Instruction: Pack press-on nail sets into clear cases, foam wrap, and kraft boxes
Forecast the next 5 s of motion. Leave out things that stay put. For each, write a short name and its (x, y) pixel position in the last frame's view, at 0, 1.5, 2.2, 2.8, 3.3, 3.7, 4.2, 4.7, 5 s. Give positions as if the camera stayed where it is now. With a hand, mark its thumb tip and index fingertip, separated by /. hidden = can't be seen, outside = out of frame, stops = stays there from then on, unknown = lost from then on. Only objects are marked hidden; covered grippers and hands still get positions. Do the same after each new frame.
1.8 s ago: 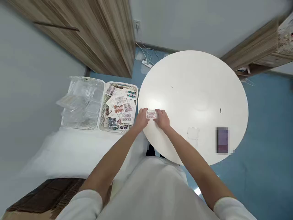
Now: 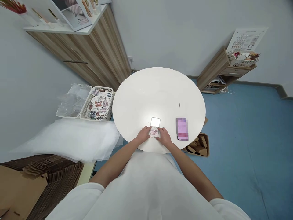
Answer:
card of pink press-on nails: (154, 132) (150, 135) (138, 138) (138, 138) (136, 137) (135, 137) (133, 137) (137, 135) (138, 135)
clear hinged plastic case: (155, 128) (151, 131) (139, 134) (139, 134) (136, 136) (135, 137) (133, 137) (137, 135) (137, 135)
left hand: (149, 136)/(152, 128) (145, 135)/(145, 129) (131, 136)/(137, 133) (131, 135)/(136, 129) (131, 134)/(135, 129) (129, 134)/(133, 129) (126, 135)/(131, 130) (131, 140)/(133, 134) (132, 140)/(133, 134)
right hand: (157, 138)/(157, 129) (155, 140)/(157, 129) (149, 132)/(150, 128) (146, 131)/(147, 126) (144, 132)/(143, 130) (142, 135)/(141, 131) (141, 137)/(143, 130) (141, 139)/(145, 132) (141, 139)/(144, 132)

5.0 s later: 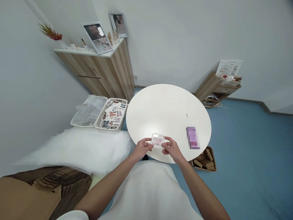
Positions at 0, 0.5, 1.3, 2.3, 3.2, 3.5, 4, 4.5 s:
card of pink press-on nails: (158, 141) (160, 141) (145, 135) (133, 122) stops
clear hinged plastic case: (158, 141) (160, 141) (145, 135) (133, 122) stops
left hand: (154, 146)/(151, 141) (159, 152)/(155, 133) (144, 141)/(142, 129) (132, 127)/(130, 119) (133, 134)/(128, 125) (134, 147)/(134, 142) (116, 165)/(114, 159) (102, 176)/(98, 169)
right hand: (163, 144)/(163, 139) (166, 141)/(164, 137) (150, 141)/(147, 132) (135, 126)/(135, 120) (141, 135)/(145, 127) (148, 144)/(147, 143) (136, 156)/(133, 153) (115, 160)/(112, 154)

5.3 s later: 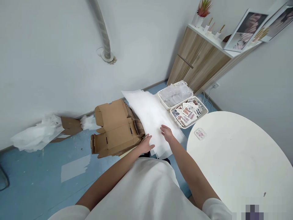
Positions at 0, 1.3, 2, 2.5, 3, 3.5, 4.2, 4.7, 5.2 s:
card of pink press-on nails: (200, 134) (200, 134) (200, 134) (200, 134) (200, 134) (200, 134) (200, 134) (199, 135) (214, 172)
clear hinged plastic case: (200, 134) (200, 134) (200, 134) (200, 134) (200, 134) (200, 134) (200, 134) (199, 135) (214, 172)
white foam wrap sheet: (160, 139) (186, 155) (207, 179) (194, 179) (195, 174) (202, 169) (203, 171) stops
left hand: (154, 146)/(152, 136) (190, 157)/(188, 144) (214, 182)/(211, 168) unknown
right hand: (161, 128)/(161, 126) (211, 179)/(212, 172) outside/(226, 215) (222, 213)/(219, 208) (219, 200)/(219, 188) (217, 192)/(223, 185) (220, 198)/(223, 192) (216, 198)/(222, 192) (215, 199)/(223, 192)

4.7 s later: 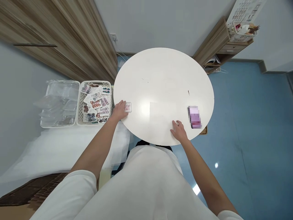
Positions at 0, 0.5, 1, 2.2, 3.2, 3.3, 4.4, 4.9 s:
card of pink press-on nails: (128, 107) (154, 123) (166, 128) (164, 130) hidden hidden hidden hidden
clear hinged plastic case: (127, 107) (154, 123) (166, 128) (164, 130) (165, 136) (165, 137) hidden hidden
white foam wrap sheet: (162, 119) (162, 119) (162, 119) (162, 119) (159, 124) (159, 124) (163, 123) (165, 125)
left hand: (127, 113)/(125, 102) (152, 128)/(152, 117) (165, 134)/(165, 123) (162, 139)/(162, 127) (159, 140)/(163, 136) (159, 140)/(163, 136) (161, 132)/(162, 122) (162, 133)/(165, 125)
right hand: (172, 130)/(173, 121) (172, 131)/(173, 121) (174, 132)/(173, 120) (169, 132)/(164, 128) (171, 139)/(166, 136) (171, 140)/(166, 136) (170, 123)/(168, 122) (176, 130)/(179, 123)

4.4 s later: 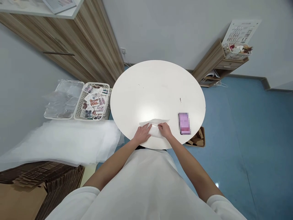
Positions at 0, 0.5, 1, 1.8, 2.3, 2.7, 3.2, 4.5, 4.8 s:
white foam wrap sheet: (155, 128) (156, 130) (157, 126) (154, 125) (152, 124) (149, 124) (151, 124) (153, 124) (154, 125)
left hand: (150, 135)/(152, 125) (150, 136)/(154, 128) (153, 130)/(153, 119) (153, 126)/(150, 115) (145, 125)/(142, 117) (142, 136)/(135, 132) (147, 131)/(143, 129) (152, 139)/(155, 128) (151, 139)/(155, 129)
right hand: (160, 127)/(158, 126) (164, 134)/(169, 129) (163, 133)/(170, 129) (160, 133)/(160, 132) (158, 134)/(154, 131) (156, 135)/(154, 132) (155, 134)/(154, 130) (156, 137)/(154, 131) (156, 139)/(154, 131)

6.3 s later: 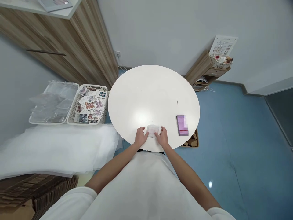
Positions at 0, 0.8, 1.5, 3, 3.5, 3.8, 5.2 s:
white foam wrap sheet: (153, 131) (153, 132) (129, 113) (122, 105) stops
left hand: (148, 133)/(145, 129) (149, 139)/(148, 132) (128, 123)/(125, 117) (129, 144)/(126, 139) (131, 158)/(127, 151) (109, 172)/(106, 165) outside
right hand: (157, 133)/(161, 127) (156, 138)/(155, 132) (133, 118)/(135, 113) (146, 138)/(145, 136) (140, 149)/(139, 147) (128, 155)/(127, 152) (16, 218)/(15, 216)

